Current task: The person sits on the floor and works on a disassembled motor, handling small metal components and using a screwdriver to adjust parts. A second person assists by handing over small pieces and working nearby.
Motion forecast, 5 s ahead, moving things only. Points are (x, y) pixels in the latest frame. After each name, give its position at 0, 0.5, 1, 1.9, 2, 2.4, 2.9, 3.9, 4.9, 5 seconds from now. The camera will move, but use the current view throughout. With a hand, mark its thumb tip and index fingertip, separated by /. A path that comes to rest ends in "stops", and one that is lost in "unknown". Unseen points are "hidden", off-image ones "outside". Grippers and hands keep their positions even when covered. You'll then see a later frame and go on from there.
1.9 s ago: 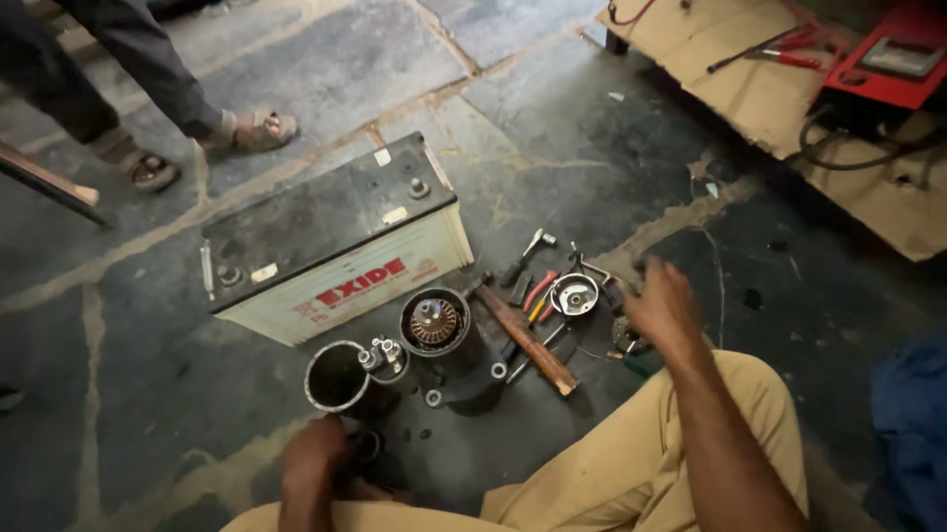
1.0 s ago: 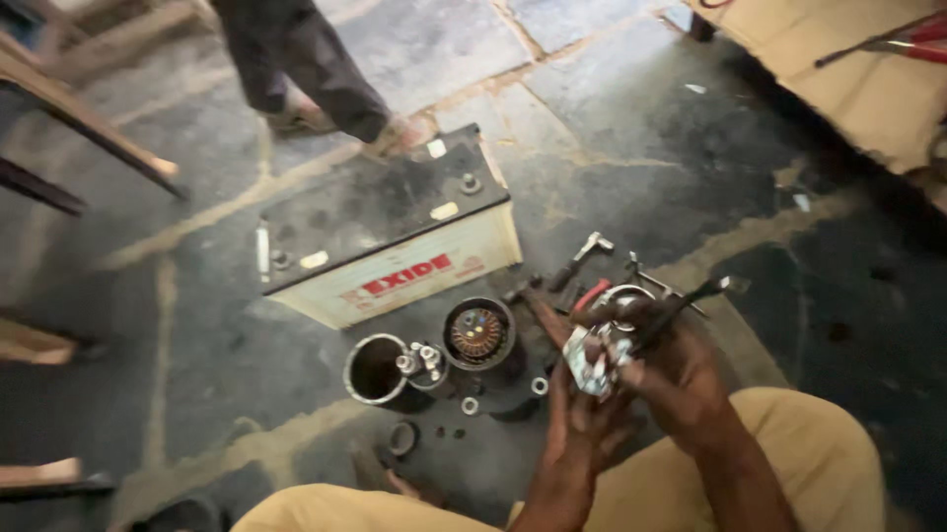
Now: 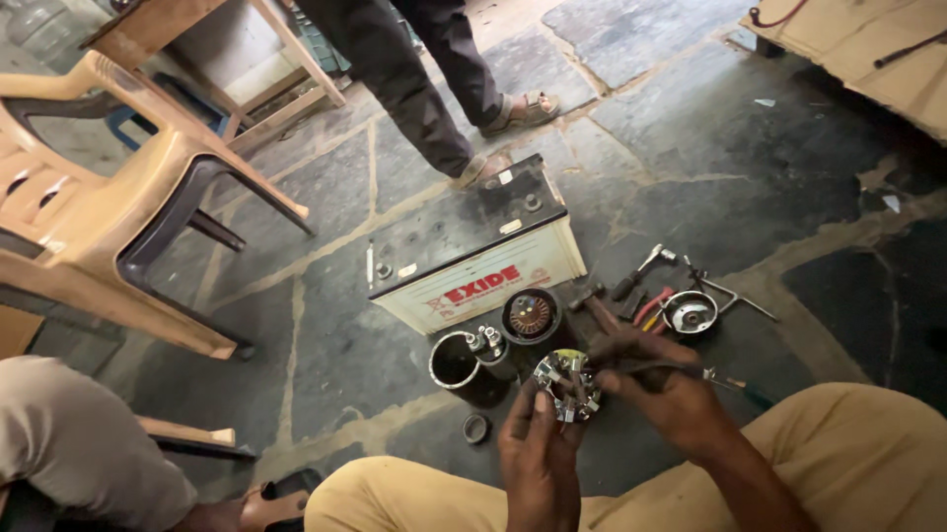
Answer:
round metal brush holder plate: (567, 384) (550, 417) (549, 425) (554, 412) (551, 410) (549, 407) (555, 414) (530, 407) hidden hidden
pair of carbon brushes with black lead: (629, 365) (602, 414) (592, 417) (585, 412) (585, 412) (575, 416) (578, 416) (660, 390) (747, 300) (727, 308)
left hand: (541, 398)/(551, 372) (537, 397)/(556, 371) (518, 385)/(550, 391) (529, 400)/(552, 389) (528, 404)/(550, 390) (534, 404)/(548, 392) (544, 409)/(555, 395) (514, 401)/(519, 379) (747, 392)/(735, 354) (736, 391)/(718, 356)
right hand: (604, 381)/(599, 358) (578, 432)/(572, 399) (577, 431)/(576, 408) (601, 444)/(600, 412) (592, 442)/(596, 424) (616, 436)/(585, 408) (599, 434)/(589, 405) (651, 389)/(645, 391) (739, 336)/(766, 292) (718, 342)/(750, 299)

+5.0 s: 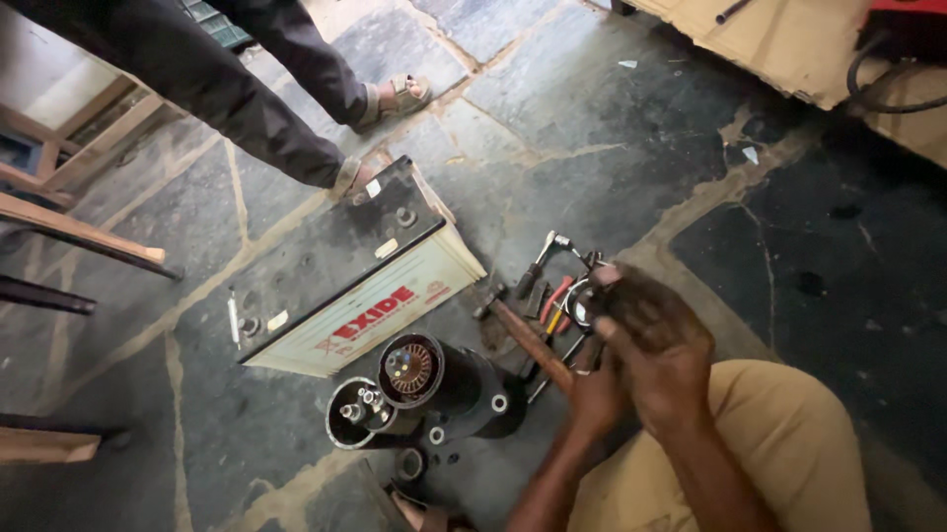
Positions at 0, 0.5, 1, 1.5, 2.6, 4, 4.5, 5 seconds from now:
pair of carbon brushes with black lead: (610, 288) (499, 455) (450, 504) (441, 526) (384, 527) outside outside outside
left hand: (636, 356)/(616, 324) (483, 454)/(464, 438) (432, 517)/(410, 469) outside/(419, 496) (352, 525)/(360, 503) outside outside outside
right hand: (606, 325)/(629, 275) (507, 475)/(537, 436) (476, 515)/(481, 507) outside/(447, 517) outside outside/(517, 501) outside/(509, 513) outside

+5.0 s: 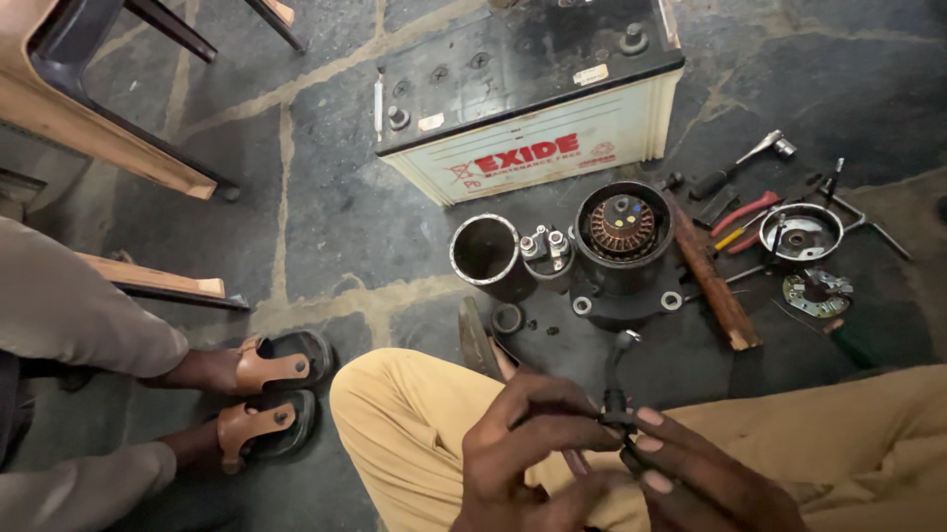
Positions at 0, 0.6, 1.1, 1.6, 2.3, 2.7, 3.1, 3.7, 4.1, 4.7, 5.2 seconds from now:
pair of carbon brushes with black lead: (617, 418) (609, 407) (617, 407) (620, 394) (550, 369) (522, 337) (560, 354) (589, 363) (600, 359) (603, 351) (606, 362)
wooden-handled hammer: (710, 278) (710, 278) (710, 278) (710, 278) (710, 278) (721, 279) (685, 327) stops
left hand: (619, 475)/(604, 430) (574, 408)/(572, 393) (601, 436)/(587, 375) (604, 410)/(602, 380) (542, 390)/(539, 367) (528, 356)/(508, 343) (548, 360)/(543, 346) (580, 380)/(578, 336) (589, 377)/(585, 351) (592, 369)/(595, 348) (604, 379)/(602, 355)
right hand: (655, 485)/(657, 458) (642, 428)/(671, 405) (667, 407)/(669, 378) (650, 409)/(667, 375) (639, 386)/(658, 352) (718, 321)/(747, 323) (727, 343)/(738, 326) (614, 382)/(621, 355) (617, 381)/(620, 349) (624, 367)/(626, 339) (636, 391)/(624, 361)

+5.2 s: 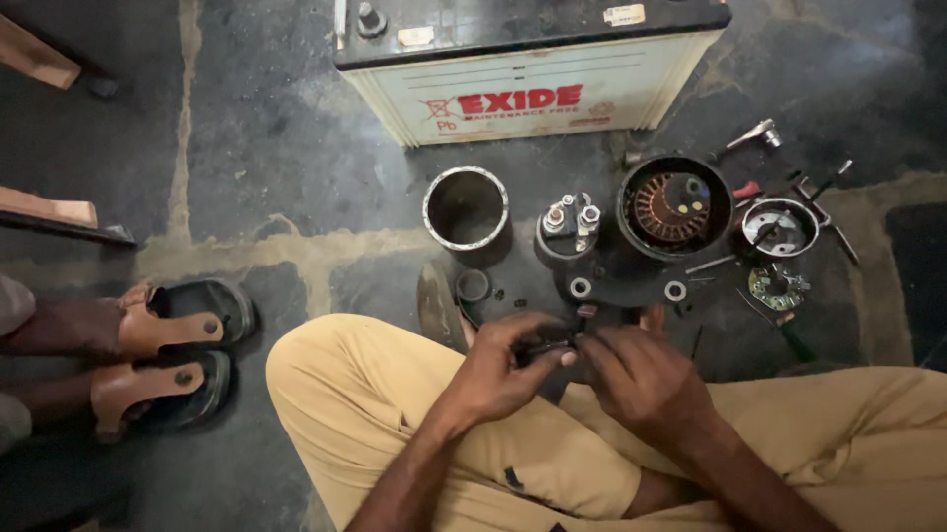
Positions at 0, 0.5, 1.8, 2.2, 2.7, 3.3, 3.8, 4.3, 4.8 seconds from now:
pair of carbon brushes with black lead: (573, 337) (592, 357) (609, 396) (611, 446) (596, 413) (620, 475) (558, 399) (584, 448) (434, 393)
dark needle-nose pliers: (605, 352) (606, 372) (627, 436) (658, 471) (623, 455) hidden hidden hidden hidden
left hand: (572, 355)/(570, 330) (580, 377)/(579, 356) (574, 411)/(581, 375) (566, 463)/(604, 441) (570, 424)/(580, 398) (587, 494)/(602, 464) (535, 430)/(531, 408) (566, 480)/(568, 435) (469, 385)/(486, 367)
right hand: (597, 367)/(592, 338) (595, 363)/(621, 334) (653, 443)/(627, 446) (673, 530)/(665, 524) (655, 498)/(636, 454) outside (834, 419)/(889, 393) (612, 465)/(610, 447) (716, 432)/(742, 412)

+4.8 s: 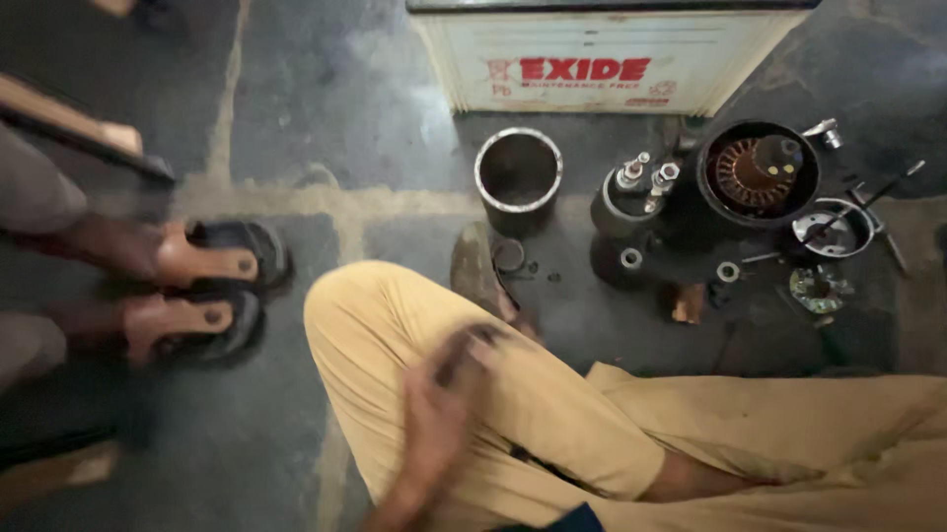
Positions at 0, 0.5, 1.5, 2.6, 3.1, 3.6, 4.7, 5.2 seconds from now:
pair of carbon brushes with black lead: (471, 346) (615, 411) (617, 413) (650, 420) (627, 418) (630, 426) (626, 430) (643, 421)
left hand: (508, 341)/(523, 327) (604, 447)/(590, 405) (603, 406)/(600, 401) (633, 449)/(640, 436) (607, 418)/(589, 414) (625, 432)/(610, 428) (602, 427)/(581, 425) (647, 454)/(627, 409)
right hand: (746, 416)/(777, 399) (642, 443)/(657, 419) (686, 482)/(658, 460) (662, 438)/(670, 428) (646, 470)/(665, 439) (631, 445)/(647, 426) (618, 449)/(650, 418) (671, 420)/(688, 417)

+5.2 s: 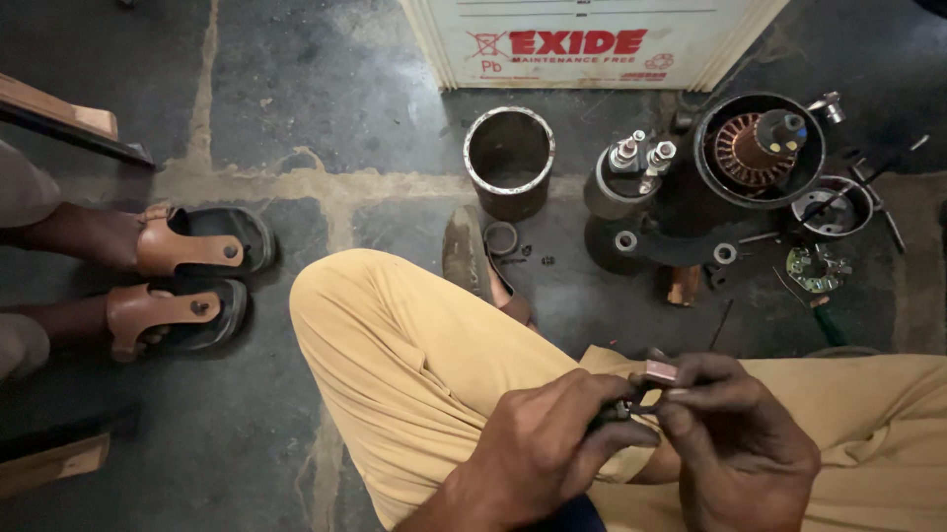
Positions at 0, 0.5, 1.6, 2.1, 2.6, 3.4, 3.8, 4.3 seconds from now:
pair of carbon brushes with black lead: (633, 403) (552, 385) (508, 312) (615, 391) (631, 402) (633, 377) (641, 362) (623, 368)
left hand: (638, 436)/(618, 391) (558, 391)/(548, 363) (501, 337)/(521, 319) (601, 411)/(599, 373) (620, 425)/(613, 383) (614, 389)/(613, 359) (645, 398)/(640, 332) (616, 361)/(609, 344)
right hand: (662, 402)/(679, 398) (787, 385)/(829, 372) (691, 363)/(700, 360) (674, 405)/(689, 350) (653, 419)/(669, 396) (643, 399)/(653, 364) (642, 382)/(651, 358) (647, 375)/(655, 361)

